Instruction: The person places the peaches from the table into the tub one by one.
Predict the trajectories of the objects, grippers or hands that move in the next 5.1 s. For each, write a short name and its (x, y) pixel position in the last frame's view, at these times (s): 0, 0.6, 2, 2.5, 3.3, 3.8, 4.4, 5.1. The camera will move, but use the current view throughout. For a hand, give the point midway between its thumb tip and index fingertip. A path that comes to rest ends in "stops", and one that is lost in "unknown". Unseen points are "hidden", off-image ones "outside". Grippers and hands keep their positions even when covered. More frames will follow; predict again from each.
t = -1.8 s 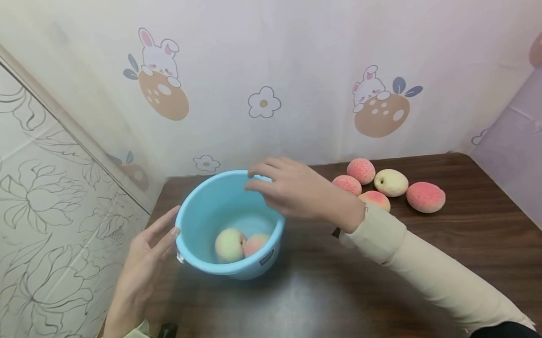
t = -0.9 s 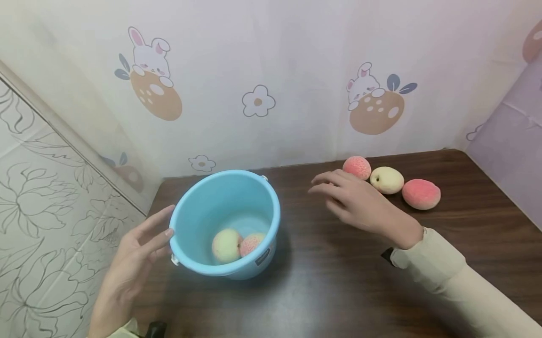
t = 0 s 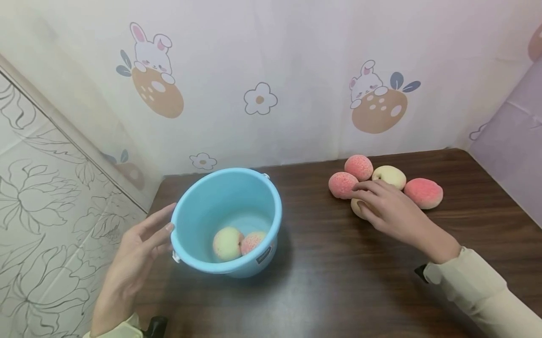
yellow peach with a pink blush: (367, 205) (367, 205) (365, 204) (365, 202) (343, 195) (322, 193) (304, 189) (278, 188)
right hand: (365, 203) (368, 204) (364, 209) (363, 206) (344, 200) (323, 200) (303, 196) (275, 197)

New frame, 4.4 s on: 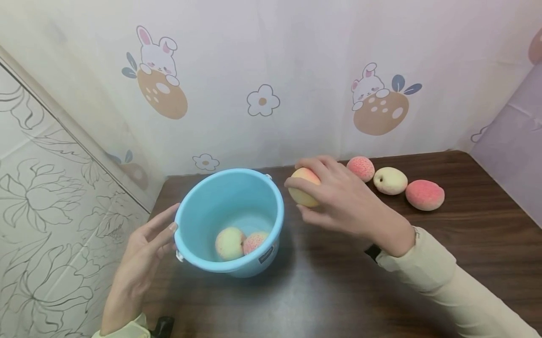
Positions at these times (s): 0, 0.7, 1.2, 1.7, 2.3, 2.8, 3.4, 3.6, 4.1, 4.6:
yellow peach with a pink blush: (307, 188) (283, 186) (267, 191) (252, 196) (245, 202) (241, 204) (239, 207) (239, 209) (242, 214) (245, 216)
right hand: (305, 196) (277, 197) (264, 201) (254, 204) (247, 212) (242, 216) (238, 218) (238, 221) (242, 229) (245, 230)

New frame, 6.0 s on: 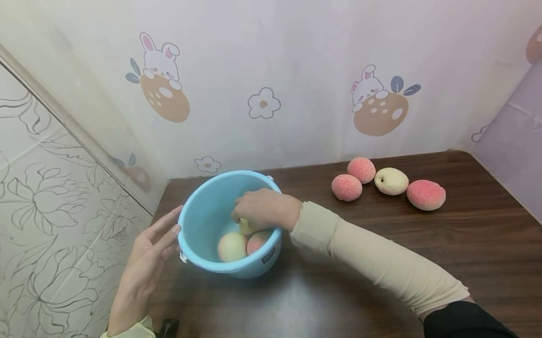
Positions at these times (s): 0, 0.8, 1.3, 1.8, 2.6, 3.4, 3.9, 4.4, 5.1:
right hand: (253, 227) (240, 221) (237, 212) (253, 194) (284, 183) (310, 179) (329, 180) (337, 181) (343, 182)

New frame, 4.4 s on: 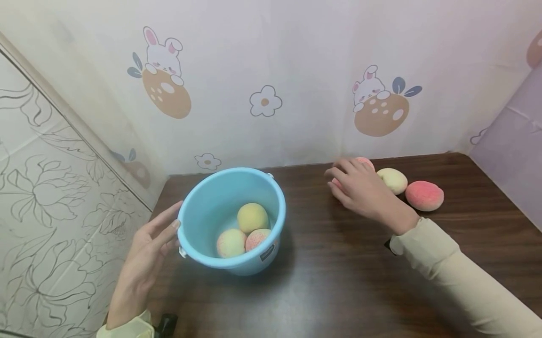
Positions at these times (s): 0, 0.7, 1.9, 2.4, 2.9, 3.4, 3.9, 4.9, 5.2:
pink speckled peach: (344, 187) (344, 187) (344, 187) (343, 187) (343, 187) (341, 189) (338, 190) (313, 174) (304, 170)
right hand: (337, 180) (343, 181) (341, 183) (339, 186) (337, 189) (336, 190) (334, 191) (306, 177) (298, 173)

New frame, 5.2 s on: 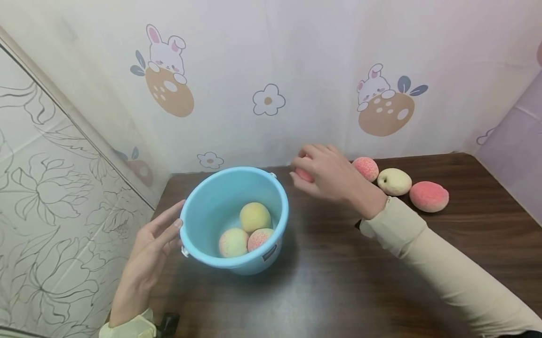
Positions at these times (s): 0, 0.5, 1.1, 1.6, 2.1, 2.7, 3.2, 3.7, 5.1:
pink speckled peach: (307, 170) (293, 168) (277, 178) (266, 194) (259, 203) (257, 212) (258, 215) hidden hidden
right hand: (301, 173) (288, 173) (272, 184) (259, 202) (258, 211) (253, 222) (254, 227) (258, 233) (249, 225)

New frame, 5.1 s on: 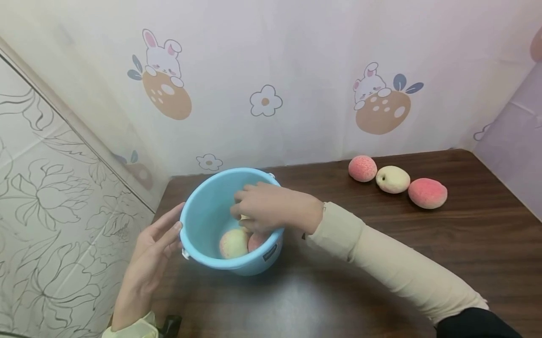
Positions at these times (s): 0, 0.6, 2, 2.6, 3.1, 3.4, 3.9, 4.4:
right hand: (249, 225) (250, 195) (300, 182) (319, 177) (328, 178) (333, 177) (341, 169) (347, 165)

